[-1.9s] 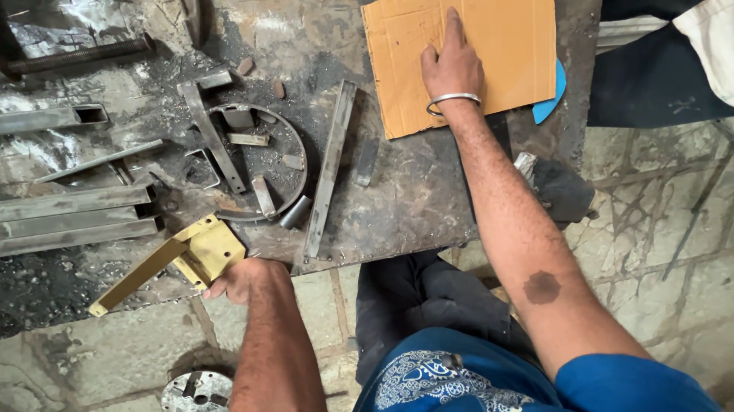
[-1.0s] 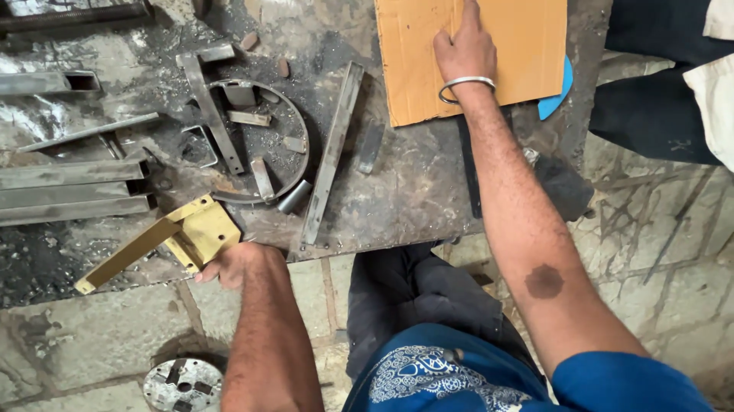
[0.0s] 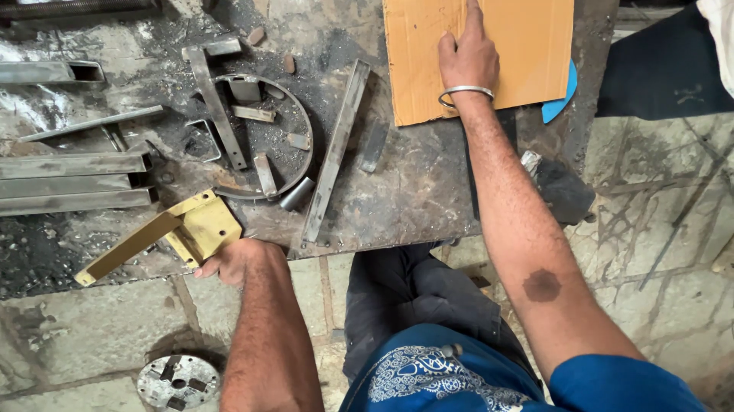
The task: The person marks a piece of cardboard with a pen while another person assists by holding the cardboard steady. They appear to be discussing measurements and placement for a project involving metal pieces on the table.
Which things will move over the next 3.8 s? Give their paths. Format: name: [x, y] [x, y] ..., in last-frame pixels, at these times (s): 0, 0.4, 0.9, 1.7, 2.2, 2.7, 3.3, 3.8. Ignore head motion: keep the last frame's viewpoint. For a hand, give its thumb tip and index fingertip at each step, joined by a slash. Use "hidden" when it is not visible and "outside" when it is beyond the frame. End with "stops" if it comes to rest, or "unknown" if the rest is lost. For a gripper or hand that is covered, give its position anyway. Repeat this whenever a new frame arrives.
left hand: [198, 268]/[240, 249] [196, 266]/[238, 247] [196, 265]/[238, 251] [196, 264]/[236, 249] [202, 260]/[228, 260] [204, 256]/[213, 270] [203, 260]/[221, 268] [199, 263]/[237, 256]
right hand: [448, 34]/outside [447, 34]/outside [447, 34]/outside [441, 29]/[456, 17] stops

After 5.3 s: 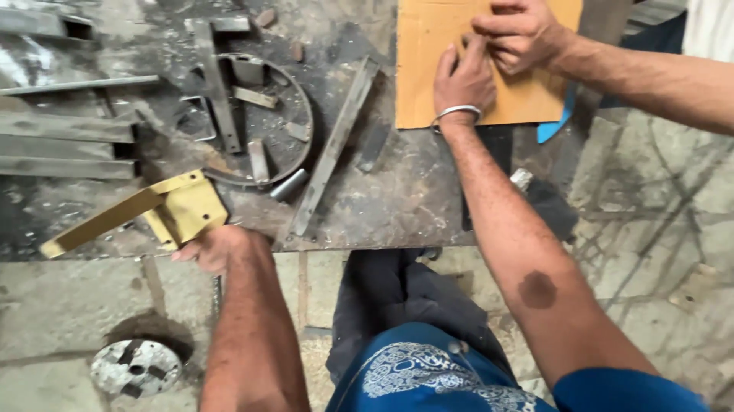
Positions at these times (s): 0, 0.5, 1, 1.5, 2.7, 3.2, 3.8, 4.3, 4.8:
left hand: [171, 249]/[213, 239] [174, 249]/[225, 240] [174, 251]/[224, 238] [174, 249]/[224, 239] [188, 241]/[210, 250] [187, 241]/[205, 253] [175, 241]/[219, 236] [177, 242]/[224, 234] [170, 242]/[219, 234]

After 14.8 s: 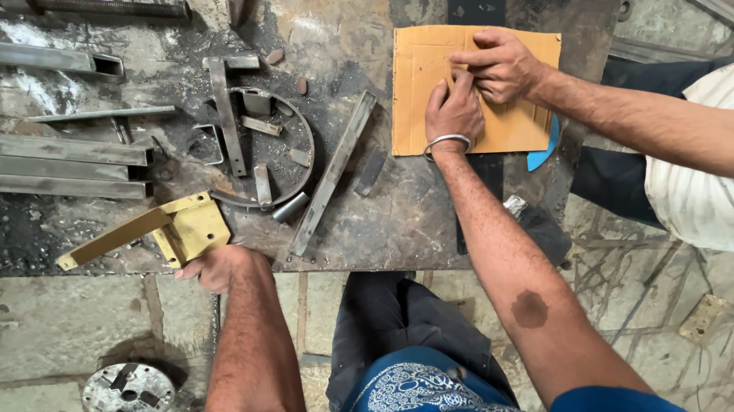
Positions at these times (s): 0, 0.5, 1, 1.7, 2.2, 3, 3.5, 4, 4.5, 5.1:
left hand: [175, 270]/[225, 255] [200, 259]/[182, 279] [204, 259]/[195, 278] [188, 268]/[228, 262] [187, 265]/[225, 260] [196, 256]/[186, 274] [192, 261]/[217, 270] [185, 266]/[225, 254] [198, 253]/[206, 272] [192, 250]/[219, 256]
right hand: [442, 81]/[457, 73] [449, 80]/[463, 71] [447, 80]/[461, 71] [447, 78]/[461, 68] [446, 78]/[461, 66] [436, 24]/[445, 39] [438, 28]/[441, 40] [409, 60]/[452, 56] [406, 68]/[453, 57] [406, 74]/[452, 63]

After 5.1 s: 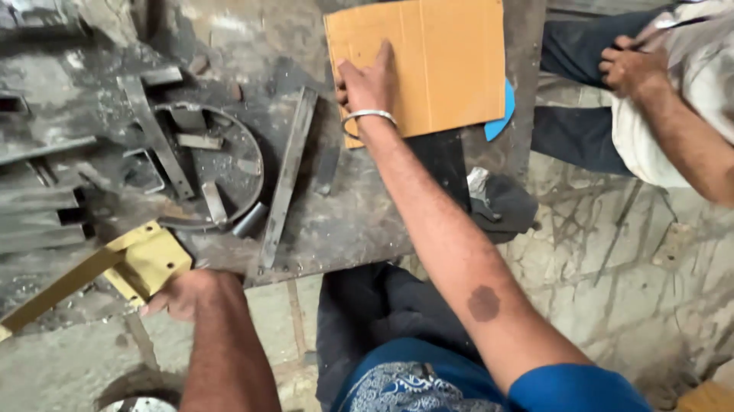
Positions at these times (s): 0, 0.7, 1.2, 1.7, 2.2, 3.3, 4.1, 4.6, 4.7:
left hand: [167, 282]/[197, 281] [167, 255]/[189, 259] [167, 287]/[169, 303] [160, 295]/[196, 284] [161, 289]/[202, 276] [159, 296]/[202, 275] [157, 293]/[200, 275] stops
right hand: [351, 66]/[398, 45] [377, 61]/[409, 41] [364, 57]/[381, 34] [363, 59]/[385, 29] [362, 62]/[376, 34] [357, 68]/[380, 30] [357, 67]/[371, 36] stops

